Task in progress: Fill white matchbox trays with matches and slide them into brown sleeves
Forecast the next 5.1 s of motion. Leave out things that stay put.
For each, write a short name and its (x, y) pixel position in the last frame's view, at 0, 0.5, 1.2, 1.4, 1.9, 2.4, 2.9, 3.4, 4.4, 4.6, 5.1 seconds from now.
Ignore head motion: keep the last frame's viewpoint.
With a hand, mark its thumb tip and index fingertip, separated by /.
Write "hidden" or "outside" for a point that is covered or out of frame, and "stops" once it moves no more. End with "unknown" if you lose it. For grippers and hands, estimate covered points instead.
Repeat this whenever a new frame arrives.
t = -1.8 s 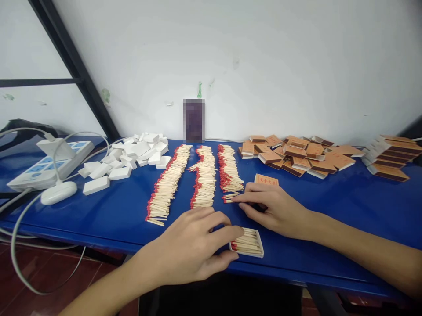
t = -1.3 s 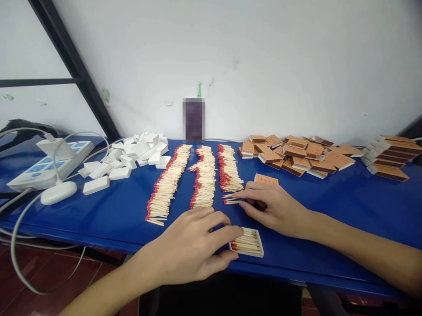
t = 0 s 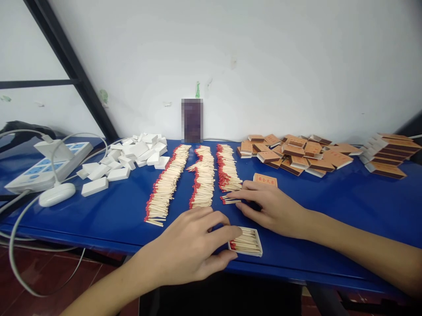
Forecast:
white tray filled with matches: (246, 241) (246, 242) (246, 241) (246, 242) (246, 241) (246, 242) (246, 242) (246, 241) (237, 227) stops
small bunch of matches: (231, 200) (231, 202) (232, 203) (232, 203) (232, 202) (231, 202) (231, 202) (232, 203) (239, 204) (239, 204) (235, 221)
left hand: (233, 252)/(238, 238) (235, 253)/(238, 237) (235, 252)/(238, 237) (234, 253)/(239, 237) (234, 253)/(239, 237) (234, 252)/(239, 237) (233, 254)/(238, 237) (234, 254)/(238, 237) (227, 239)/(224, 223) (227, 240)/(228, 220) (227, 239)/(231, 214)
right hand: (239, 202)/(226, 200) (239, 202)/(231, 204) (238, 194)/(230, 196) (238, 194)/(232, 198) (238, 195)/(232, 201) (238, 199)/(230, 201) (239, 201)/(229, 203) (235, 201)/(231, 205) (240, 203)/(247, 213) (240, 204)/(245, 212) (242, 219)/(248, 225)

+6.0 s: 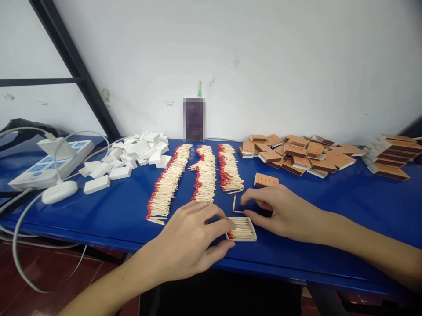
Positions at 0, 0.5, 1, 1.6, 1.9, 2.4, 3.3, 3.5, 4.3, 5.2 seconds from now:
single red-tipped match: (239, 212) (239, 202) (230, 206) (235, 201) (240, 196) (243, 195) hidden hidden hidden hidden
left hand: (232, 239)/(235, 233) (232, 240)/(233, 231) (232, 241)/(234, 230) (233, 241)/(235, 230) (232, 240)/(234, 230) (231, 241)/(240, 215) (230, 238)/(233, 225) (231, 238)/(237, 229) (229, 237)/(224, 225) (230, 237)/(234, 227)
right hand: (247, 210)/(245, 213) (244, 203)/(247, 208) (236, 205)/(237, 211) (245, 198)/(242, 204) (250, 202)/(245, 211) (244, 205)/(249, 211) (245, 221)/(246, 229) (243, 219)/(245, 227) (248, 222)/(242, 226) (259, 194)/(252, 196)

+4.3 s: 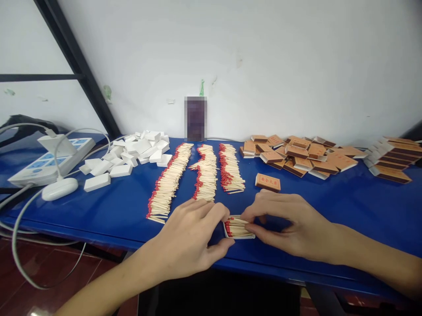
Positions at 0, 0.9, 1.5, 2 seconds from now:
brown matchbox sleeve: (268, 183) (264, 180) (271, 229) (263, 224)
left hand: (230, 237)/(225, 225) (231, 237)/(235, 227) (231, 235)/(229, 227) (231, 237)/(236, 227)
right hand: (249, 222)/(243, 226) (260, 194)/(253, 196) (276, 240)/(269, 230) (267, 235)/(263, 225)

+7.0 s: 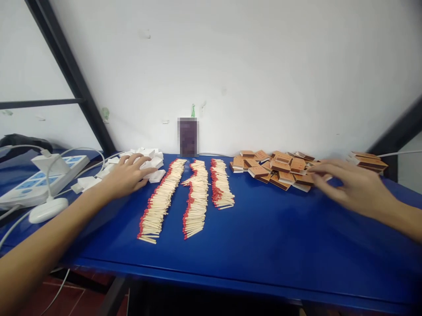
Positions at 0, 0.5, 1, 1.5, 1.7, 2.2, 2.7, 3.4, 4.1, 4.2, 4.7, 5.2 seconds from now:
empty white matchbox tray: hidden (161, 195) (225, 239) (217, 251) (217, 251) (217, 251) (217, 251) (221, 249) stops
empty white matchbox tray: (157, 176) (157, 176) (157, 176) (156, 177) (155, 177) (148, 177) stops
left hand: (152, 178)/(157, 171) (162, 182)/(167, 183) (219, 231)/(218, 236) (177, 189)/(178, 186) (150, 178)/(152, 176) (153, 181)/(151, 181) (209, 278)/(218, 278) (216, 263)/(224, 269) (217, 251)/(210, 264) (217, 254)/(214, 255) (219, 257)/(218, 250) (220, 258)/(219, 253)
right hand: (313, 177)/(308, 176) (234, 201)/(230, 204) (234, 207)/(229, 206) (234, 209)/(228, 207) (234, 208)/(227, 207) (233, 207)/(229, 208) (229, 205)/(226, 200) (230, 210)/(228, 213) (225, 210)/(225, 213) (228, 204)/(226, 206) (232, 199)/(229, 200) (230, 199)/(233, 201)

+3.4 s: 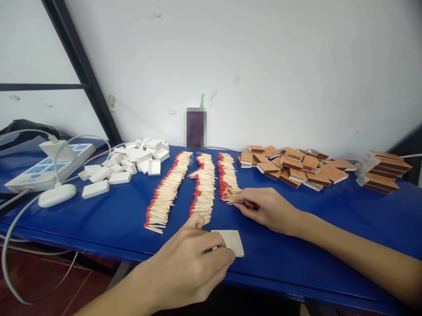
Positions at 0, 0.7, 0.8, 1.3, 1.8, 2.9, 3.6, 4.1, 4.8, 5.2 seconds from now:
left hand: (225, 256)/(232, 262) (226, 245)/(218, 257) (227, 247)/(223, 248) (228, 250)/(227, 244) (229, 251)/(227, 246) (228, 251)/(230, 240) (229, 259)/(227, 233) (229, 255)/(228, 235) (227, 257)/(229, 235) (218, 258)/(222, 240)
right hand: (238, 204)/(235, 208) (233, 204)/(232, 207) (236, 198)/(234, 200) (240, 193)/(237, 194) (238, 193)/(241, 195) (250, 204)/(258, 209) (232, 198)/(238, 202) (235, 197)/(238, 202) (243, 216)/(244, 219) (243, 216)/(245, 220)

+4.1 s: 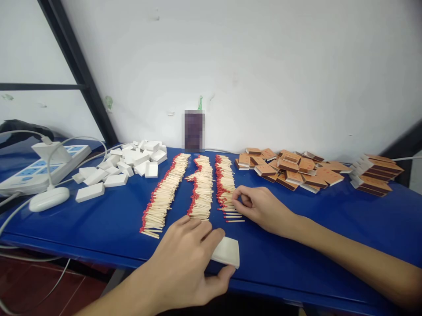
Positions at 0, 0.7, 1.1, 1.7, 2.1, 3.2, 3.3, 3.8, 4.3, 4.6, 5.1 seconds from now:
left hand: (227, 261)/(226, 239) (224, 262)/(227, 240) (216, 263)/(220, 245) (217, 260)/(215, 245) (218, 258)/(219, 242) (223, 265)/(222, 244) stops
right hand: (232, 200)/(236, 206) (240, 220)/(242, 222) (240, 220)/(242, 224) (239, 218)/(237, 222) (238, 218)/(237, 222) (236, 219)/(230, 222) (236, 219)/(231, 222) (236, 218)/(239, 221) (236, 226)/(242, 228) (237, 216)/(230, 214) (237, 217)/(225, 217)

